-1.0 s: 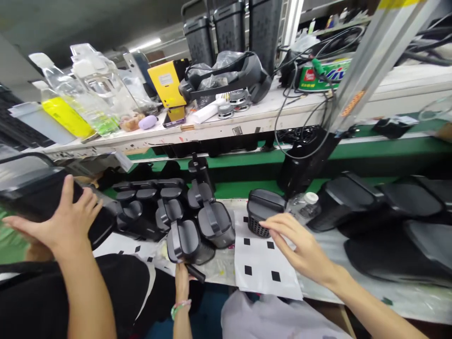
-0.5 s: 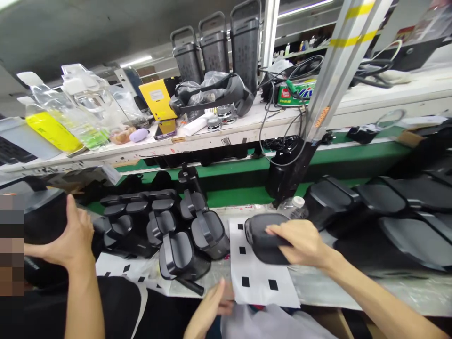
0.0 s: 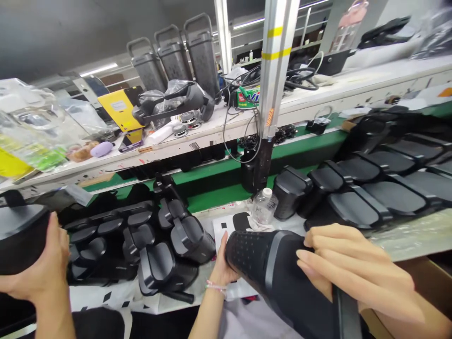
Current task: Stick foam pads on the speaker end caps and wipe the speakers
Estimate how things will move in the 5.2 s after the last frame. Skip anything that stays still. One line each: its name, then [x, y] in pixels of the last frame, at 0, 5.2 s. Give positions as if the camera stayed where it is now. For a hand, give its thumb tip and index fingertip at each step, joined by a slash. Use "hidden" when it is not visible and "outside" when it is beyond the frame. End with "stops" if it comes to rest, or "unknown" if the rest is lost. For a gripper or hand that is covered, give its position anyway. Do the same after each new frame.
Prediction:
black speaker with handle: [286, 278] [238, 247]
left hand: [231, 233]/[249, 238] [230, 265]/[208, 217]
right hand: [300, 256]/[294, 259] [275, 234]/[271, 234]

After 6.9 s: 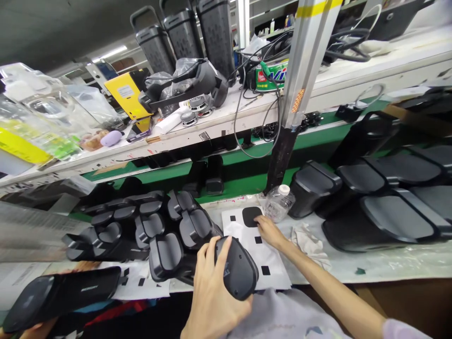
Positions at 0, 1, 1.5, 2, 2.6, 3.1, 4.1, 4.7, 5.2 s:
black speaker with handle: [237, 270] [236, 246] [236, 237] [234, 237] [240, 243] [247, 241] [240, 246] stops
black foam pad with square hole: [251, 217] [242, 221] [243, 218] [245, 214] [251, 195] [253, 218] [204, 237] stops
left hand: [238, 287]/[230, 238] [243, 262]/[228, 219] [243, 253]/[229, 214] [240, 250]/[227, 214] [246, 259]/[232, 216] [256, 266]/[233, 218] [261, 268]/[212, 225] stops
right hand: [253, 227]/[252, 222] [247, 229]/[243, 226] unknown

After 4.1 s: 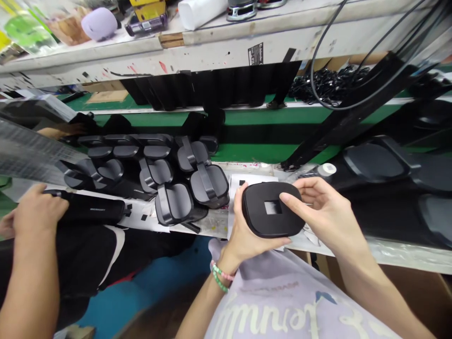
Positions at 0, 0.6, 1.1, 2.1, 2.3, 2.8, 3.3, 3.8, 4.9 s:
black speaker with handle: [270, 216] [271, 216] [271, 214] [272, 212] [272, 212] [273, 211] [274, 210] [269, 208] [297, 158]
left hand: [289, 241]/[239, 186] [291, 245]/[240, 187] [290, 242]/[242, 186] [291, 242]/[242, 184] [291, 241]/[243, 184] [290, 240]/[242, 183] [264, 214]/[248, 183] [251, 204]/[243, 182] [232, 184]/[224, 168]
right hand: [281, 194]/[292, 190] [279, 194]/[289, 191] [278, 193]/[289, 190] [278, 191]/[288, 188] [278, 190]/[288, 188] [276, 189]/[286, 186] [287, 182]/[301, 174] [289, 210]/[277, 180] [343, 212]/[364, 187]

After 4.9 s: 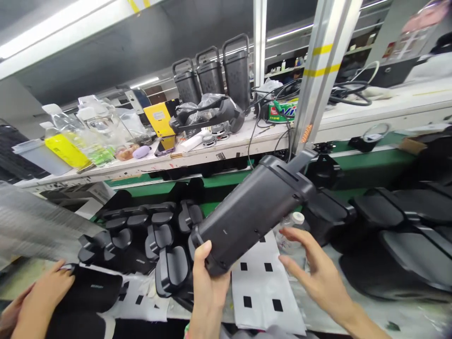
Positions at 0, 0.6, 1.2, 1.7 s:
black speaker with handle: [251, 215] [272, 220] [310, 216] [294, 230]
left hand: [210, 238]/[209, 227] [243, 268]/[192, 224] [257, 285]/[232, 223] [224, 251]/[230, 241]
right hand: [286, 253]/[286, 231] [327, 222]/[283, 213] [359, 233]/[313, 201] [350, 238]/[288, 213]

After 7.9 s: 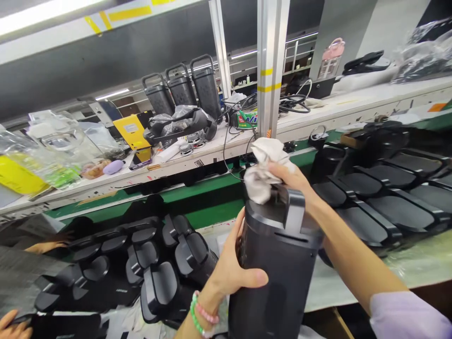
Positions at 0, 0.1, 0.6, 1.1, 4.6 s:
black speaker with handle: [274, 273] [263, 265] [254, 256] [251, 260] [267, 244]
white wiping cloth: hidden [267, 159] [258, 193] [264, 214] [274, 184]
left hand: [266, 273]/[247, 204] [260, 260]/[228, 206] [251, 244]/[206, 211] [250, 245]/[208, 216] [265, 264]/[236, 210]

